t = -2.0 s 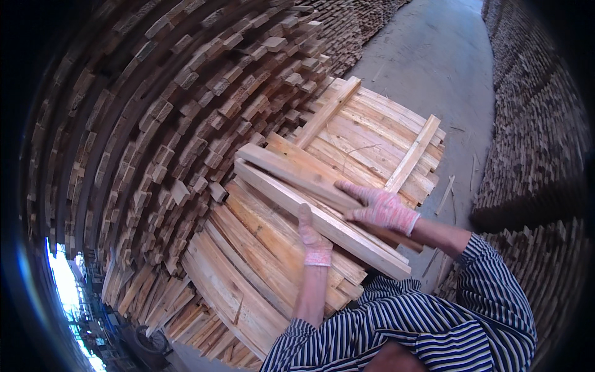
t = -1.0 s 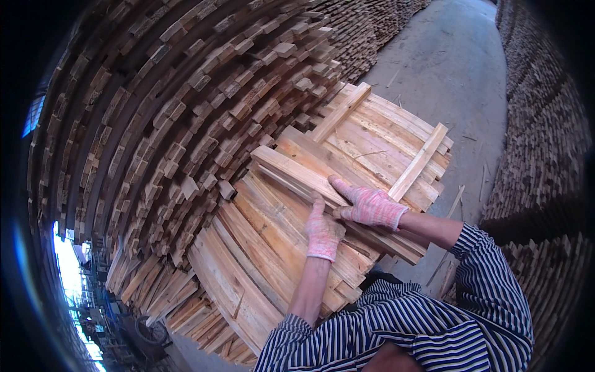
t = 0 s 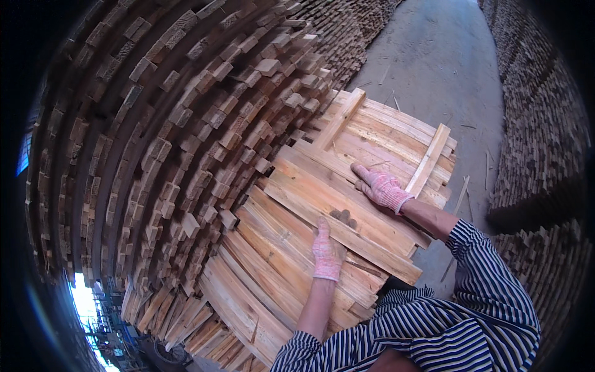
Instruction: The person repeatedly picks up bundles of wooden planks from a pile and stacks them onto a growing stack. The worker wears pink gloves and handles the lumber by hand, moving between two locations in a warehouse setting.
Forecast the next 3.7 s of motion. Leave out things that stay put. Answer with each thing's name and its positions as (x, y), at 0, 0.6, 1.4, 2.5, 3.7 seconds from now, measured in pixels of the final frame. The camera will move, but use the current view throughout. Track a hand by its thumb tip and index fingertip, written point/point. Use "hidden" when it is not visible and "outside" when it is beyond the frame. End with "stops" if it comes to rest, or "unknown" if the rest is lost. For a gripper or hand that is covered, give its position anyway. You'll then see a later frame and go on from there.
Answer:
bundle of wooden planks: (340, 232) (344, 198) (371, 142) hidden hidden
left hand: (319, 218)/(334, 212) (336, 198)/(331, 186) (338, 262)/(293, 228) (312, 367)/outside outside
right hand: (357, 184)/(355, 169) (340, 200)/(331, 177) (375, 150)/(365, 142) (261, 354)/(259, 362) outside

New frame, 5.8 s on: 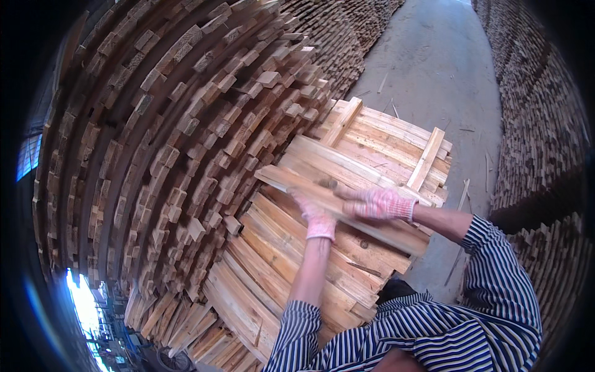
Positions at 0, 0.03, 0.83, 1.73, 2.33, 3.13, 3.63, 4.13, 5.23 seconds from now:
bundle of wooden planks: (339, 206) (339, 204) (362, 167) hidden hidden hidden hidden hidden hidden
bundle of wooden planks: hidden hidden hidden hidden (216, 345) (225, 355) (198, 370) (167, 298) (349, 215)
left hand: (289, 189)/(310, 180) (290, 190)/(311, 179) (367, 192)/(342, 174) (265, 369)/(270, 363) (236, 346)/(242, 339) (231, 366)/(234, 348) outside/(200, 359) (203, 330)/(176, 311) (339, 202)/(344, 198)
right hand: (349, 203)/(343, 178) (348, 212)/(341, 184) (355, 156)/(353, 148) (225, 328)/(208, 319) (232, 335)/(217, 325) (243, 362)/(241, 350) (234, 367)/(213, 344) (231, 323)/(195, 283) (392, 148)/(387, 136)

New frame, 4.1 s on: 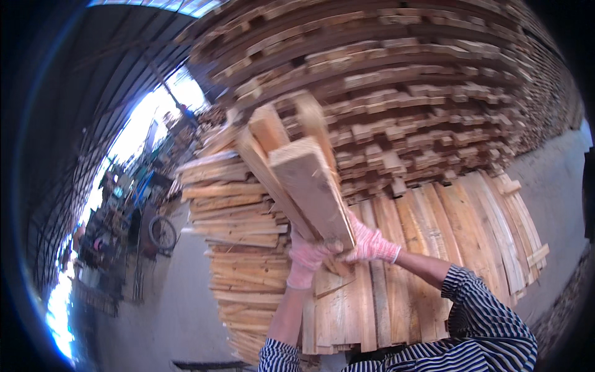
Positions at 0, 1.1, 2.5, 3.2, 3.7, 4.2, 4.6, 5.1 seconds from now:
bundle of wooden planks: (305, 186) (477, 253) (492, 241) (495, 246) (495, 240) (512, 223) hidden hidden
left hand: (338, 244)/(308, 205) (481, 238)/(478, 239) (492, 222)/(492, 231) (496, 221)/(495, 225) (498, 212)/(494, 217) (509, 271)/(506, 241) (495, 238)/(482, 203) (265, 317)/(270, 317)
right hand: (332, 262)/(336, 200) (520, 232)/(520, 223) (508, 229)/(507, 220) (521, 218)/(519, 202) (510, 223)/(508, 207) (518, 220)/(517, 215) (521, 213)/(523, 205) (309, 256)/(298, 235)

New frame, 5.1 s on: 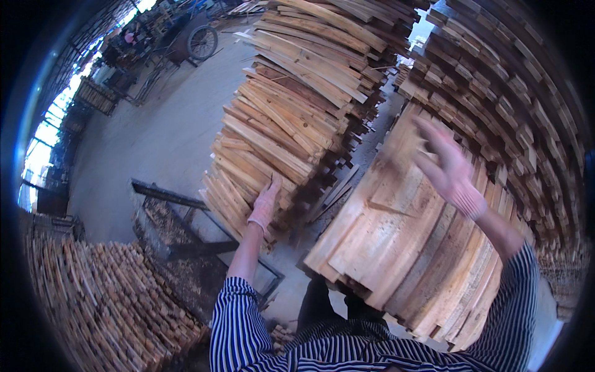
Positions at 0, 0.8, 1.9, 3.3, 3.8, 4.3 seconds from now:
bundle of wooden planks: (284, 119) (284, 119) (280, 136) (534, 150) (501, 294) (491, 296)
left hand: (279, 176)/(280, 179) (300, 125)/(287, 149) (267, 149)/(289, 151) (525, 203)/(528, 172) (519, 263)/(513, 267) (516, 274)/(508, 276)
right hand: (416, 157)/(419, 123) (324, 129)/(349, 126) (280, 162)/(296, 158) (487, 235)/(511, 197) (505, 310)/(519, 296) (513, 306)/(518, 299)

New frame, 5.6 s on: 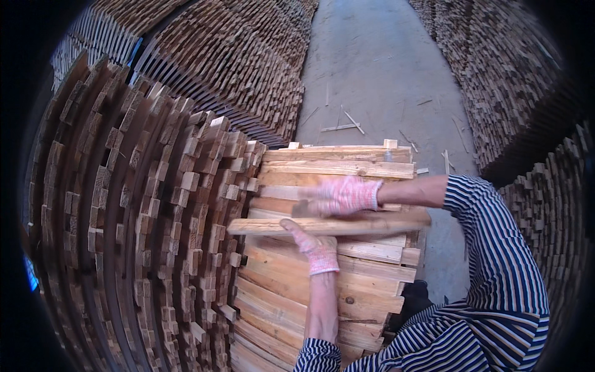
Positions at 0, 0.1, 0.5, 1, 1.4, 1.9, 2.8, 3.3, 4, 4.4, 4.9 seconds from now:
bundle of wooden planks: (330, 225) (328, 216) (344, 144) hidden hidden hidden hidden hidden hidden hidden hidden
bundle of wooden planks: hidden hidden hidden hidden hidden outside outside outside outside outside (305, 310)
wooden plank: hidden hidden hidden hidden hidden outside outside hidden hidden hidden (302, 309)
left hand: (282, 221)/(300, 202) (298, 204)/(307, 192) (374, 225)/(335, 199) (359, 219)/(326, 196) outside outside outside outside outside outside/(212, 364) (267, 310)/(279, 293)
right hand: (314, 207)/(302, 194) (320, 215)/(309, 200) (333, 145)/(325, 138) (314, 144)/(300, 137) (250, 325)/(227, 332) outside outside outside outside outside/(228, 352) (348, 179)/(339, 162)

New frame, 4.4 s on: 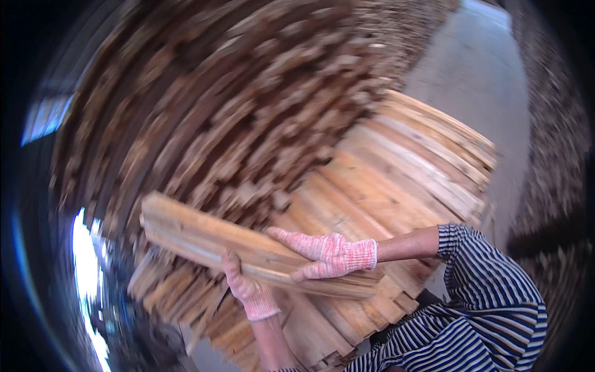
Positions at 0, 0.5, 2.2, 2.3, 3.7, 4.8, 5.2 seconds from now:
bundle of wooden planks: (260, 253) (390, 212) (464, 252) (464, 252) (431, 213) hidden hidden
wooden plank: hidden (388, 210) (338, 273) (336, 277) (344, 316) (325, 332) (325, 332)
left hand: (227, 261)/(233, 243) (342, 204)/(354, 199) (349, 281)/(336, 252) (348, 283)/(334, 254) (365, 309)/(347, 295) (301, 354)/(311, 353) (296, 354)/(296, 349)
right hand: (295, 281)/(276, 229) (446, 141)/(441, 129) (461, 246)/(456, 245) (463, 246)/(458, 245) (458, 190)/(439, 184) (260, 335)/(240, 337) (281, 359)/(266, 354)

